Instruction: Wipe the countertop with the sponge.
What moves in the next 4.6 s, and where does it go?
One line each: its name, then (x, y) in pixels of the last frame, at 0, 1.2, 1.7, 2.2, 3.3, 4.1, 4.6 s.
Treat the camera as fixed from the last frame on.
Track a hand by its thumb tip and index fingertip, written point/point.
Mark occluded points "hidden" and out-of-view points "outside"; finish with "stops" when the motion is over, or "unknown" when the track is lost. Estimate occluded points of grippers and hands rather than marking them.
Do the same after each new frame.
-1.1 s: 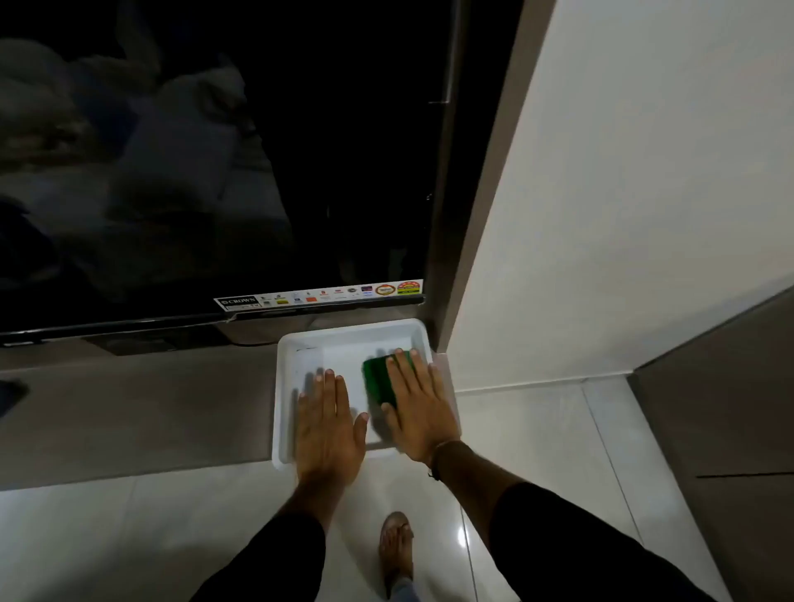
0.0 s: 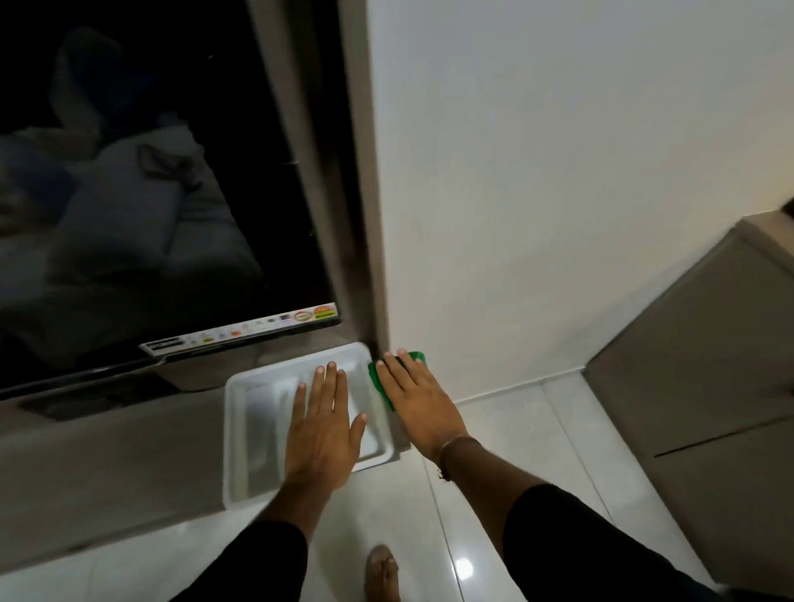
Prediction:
green sponge: (397, 377) outside outside outside outside outside outside
left hand: (372, 409)/(346, 371) outside outside outside outside outside outside
right hand: (418, 403)/(395, 360) outside outside outside outside outside outside

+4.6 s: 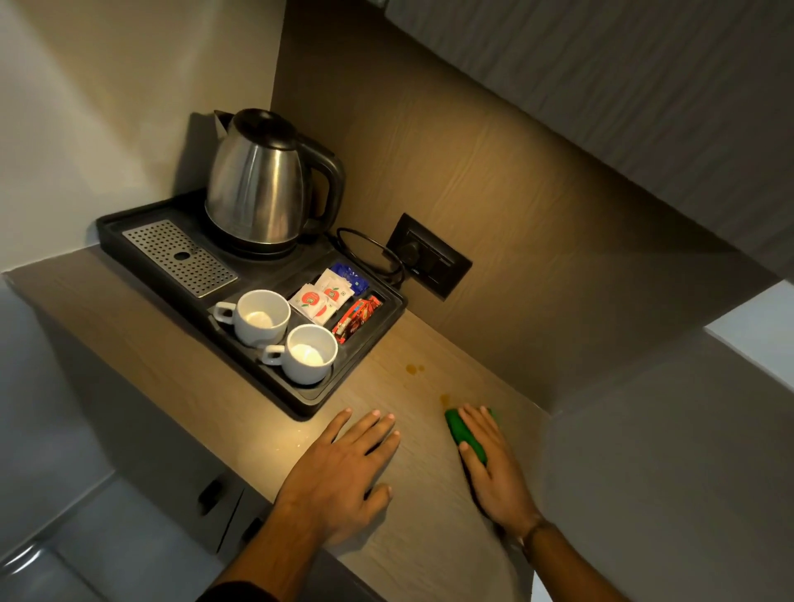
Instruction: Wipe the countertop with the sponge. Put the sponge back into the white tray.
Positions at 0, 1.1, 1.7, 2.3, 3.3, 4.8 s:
green sponge: (470, 432) (438, 386) (445, 371) (413, 392) (462, 493) hidden
right hand: (468, 444)/(464, 412) (430, 397)/(431, 367) (437, 375)/(441, 351) (404, 406)/(401, 373) (432, 502)/(454, 454) unknown

